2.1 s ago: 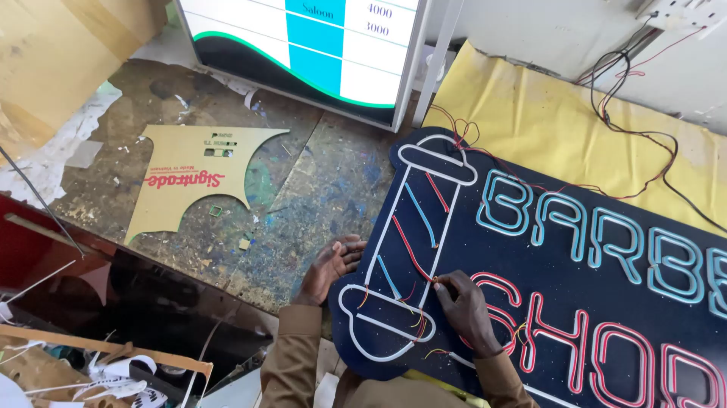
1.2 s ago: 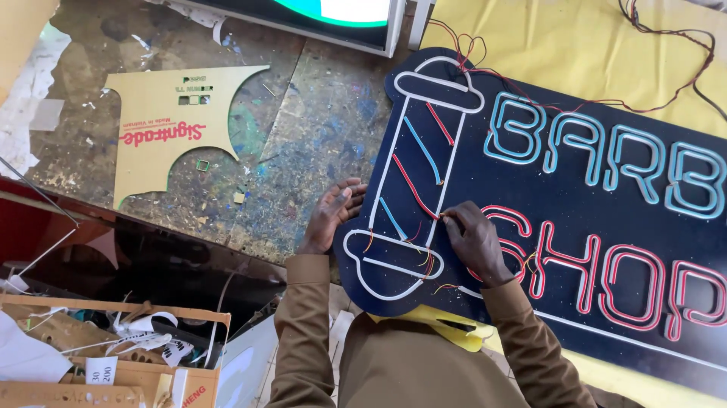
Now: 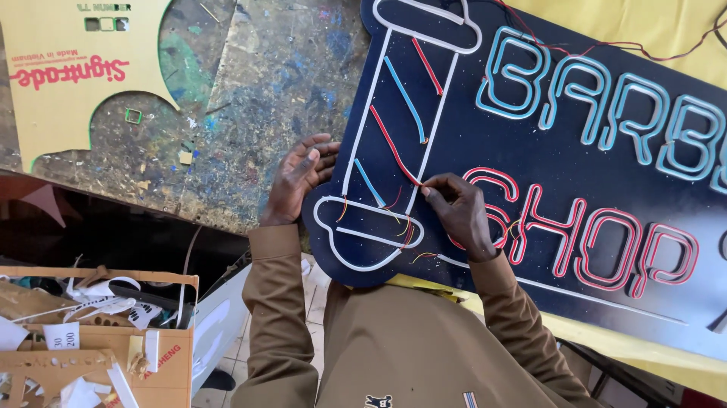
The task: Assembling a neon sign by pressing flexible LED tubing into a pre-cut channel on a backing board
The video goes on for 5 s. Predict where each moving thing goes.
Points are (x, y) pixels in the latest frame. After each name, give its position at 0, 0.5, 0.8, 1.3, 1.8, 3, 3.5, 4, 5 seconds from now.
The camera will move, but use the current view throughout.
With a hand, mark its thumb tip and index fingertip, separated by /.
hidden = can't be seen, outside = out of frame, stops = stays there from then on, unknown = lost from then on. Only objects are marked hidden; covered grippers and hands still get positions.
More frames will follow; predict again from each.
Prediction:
right hand: (424, 189)/(423, 186) (412, 191)/(414, 186) (440, 193)/(435, 183) (429, 187)/(409, 188) (424, 179)/(408, 189) (416, 180)/(413, 185) (417, 180)/(415, 183) (424, 181)/(416, 188) (420, 186)/(415, 189)

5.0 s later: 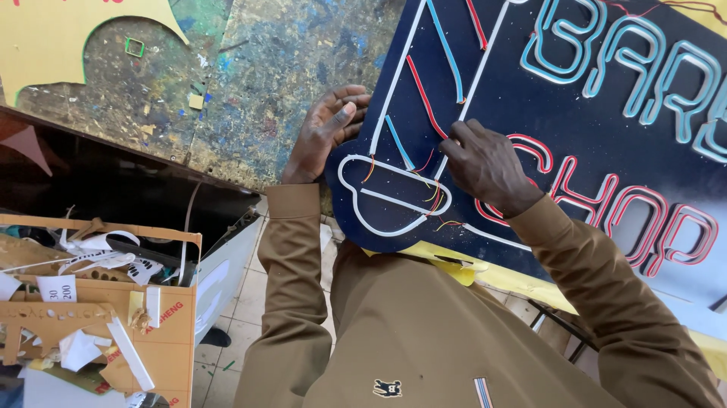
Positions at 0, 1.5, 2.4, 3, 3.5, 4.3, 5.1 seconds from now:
left hand: (351, 105)/(362, 89) (331, 109)/(357, 87) (329, 114)/(357, 90) (331, 115)/(358, 91) (327, 114)/(356, 92) (330, 113)/(358, 92) (335, 115)/(359, 94)

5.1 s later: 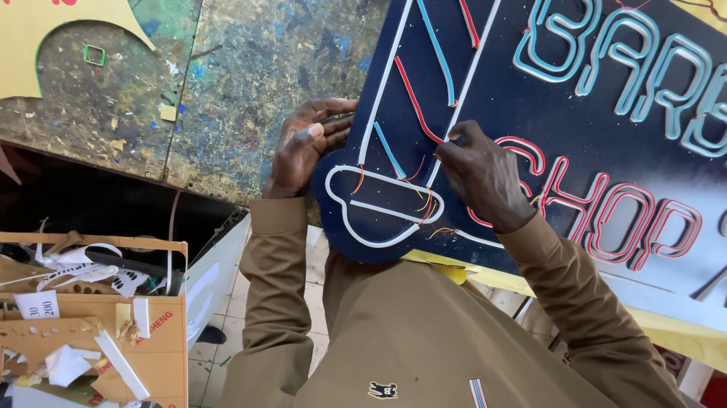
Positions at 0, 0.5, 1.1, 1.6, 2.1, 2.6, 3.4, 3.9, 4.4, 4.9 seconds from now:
left hand: (318, 128)/(343, 102) (316, 127)/(343, 102) (319, 127)/(345, 101) (317, 127)/(342, 101) (319, 126)/(342, 101) (318, 127)/(343, 100) (316, 126)/(342, 100) (302, 132)/(336, 102) stops

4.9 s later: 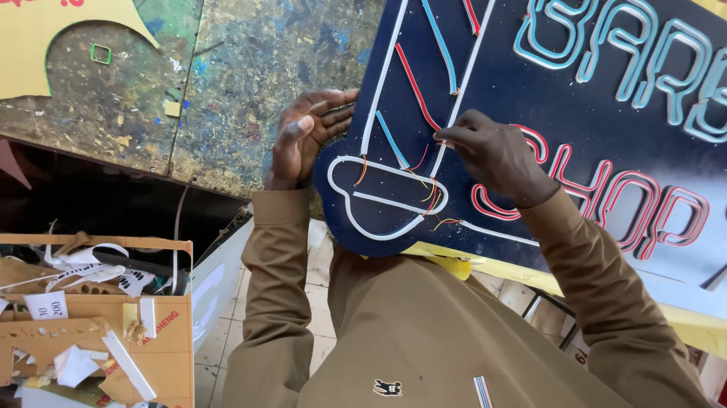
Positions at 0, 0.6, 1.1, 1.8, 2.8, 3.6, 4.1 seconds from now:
left hand: (306, 121)/(337, 94) (310, 122)/(340, 96) (313, 122)/(340, 94) (315, 121)/(341, 94) (319, 120)/(343, 94) (321, 120)/(344, 93) (311, 121)/(338, 93)
right hand: (457, 143)/(440, 140) (449, 140)/(436, 143) (444, 139)/(435, 139) (437, 144)/(428, 144) (443, 140)/(433, 139) (437, 153)/(431, 146) (442, 152)/(439, 148)

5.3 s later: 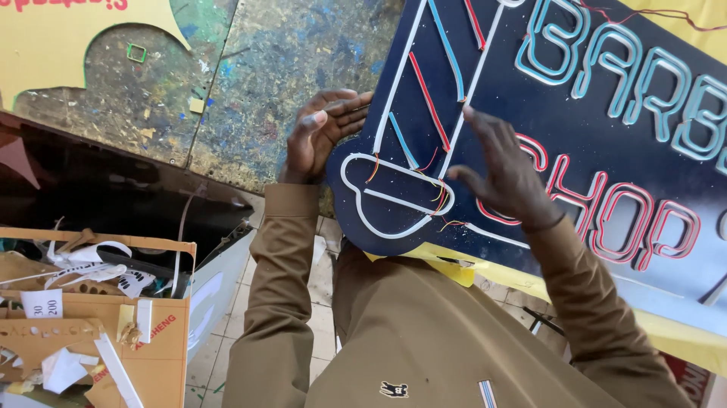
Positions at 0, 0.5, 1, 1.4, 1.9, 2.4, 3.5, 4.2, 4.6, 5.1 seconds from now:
dark blue barber shop neon sign board: (548, 136) (569, 143) (572, 140) (587, 139) (608, 146) (598, 141) (567, 149) (550, 142) (530, 126) (524, 122)
left hand: (320, 114)/(352, 92) (323, 111)/(349, 90) (346, 169)/(351, 154) (372, 210)/(377, 197) (352, 182)/(367, 158) (316, 164)/(345, 139) (342, 173)/(333, 145) (344, 174)/(332, 145) (343, 178)/(329, 148) (341, 175)/(326, 151)
right hand: (445, 174)/(464, 109) (409, 228)/(399, 207) (433, 225)/(407, 219) (446, 229)/(420, 225) (451, 231)/(425, 228) (441, 225)/(421, 226) (424, 191)/(426, 163) (412, 160)/(409, 150) (411, 164)/(406, 162) (429, 161)/(422, 151)

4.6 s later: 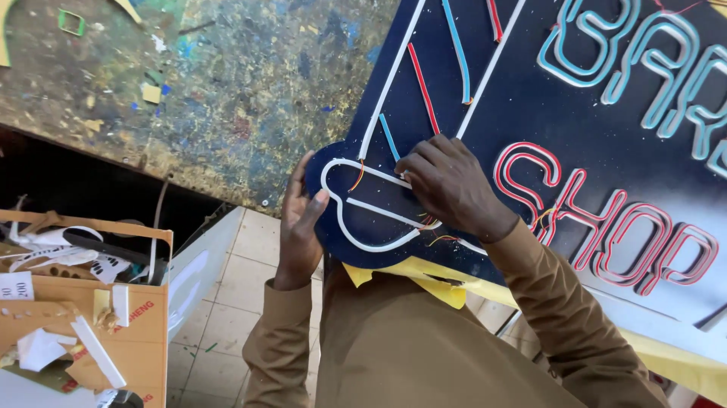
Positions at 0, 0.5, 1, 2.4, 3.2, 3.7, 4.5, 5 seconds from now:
dark blue barber shop neon sign board: (551, 136) (545, 129) (539, 141) (523, 146) (537, 149) stops
left hand: (324, 194)/(311, 153) (323, 189)/(309, 152) (321, 184)/(305, 146) (325, 182)/(307, 146) (368, 193)/(373, 177) (413, 162)/(401, 163) (409, 159)/(408, 160) (409, 159)/(406, 165)
right hand: (406, 176)/(401, 175) (427, 175)/(420, 162) (415, 170)/(408, 171) (407, 164)/(406, 161) (426, 183)/(417, 172) (430, 173)/(430, 172) (424, 179)/(427, 174) (416, 203)/(415, 210)

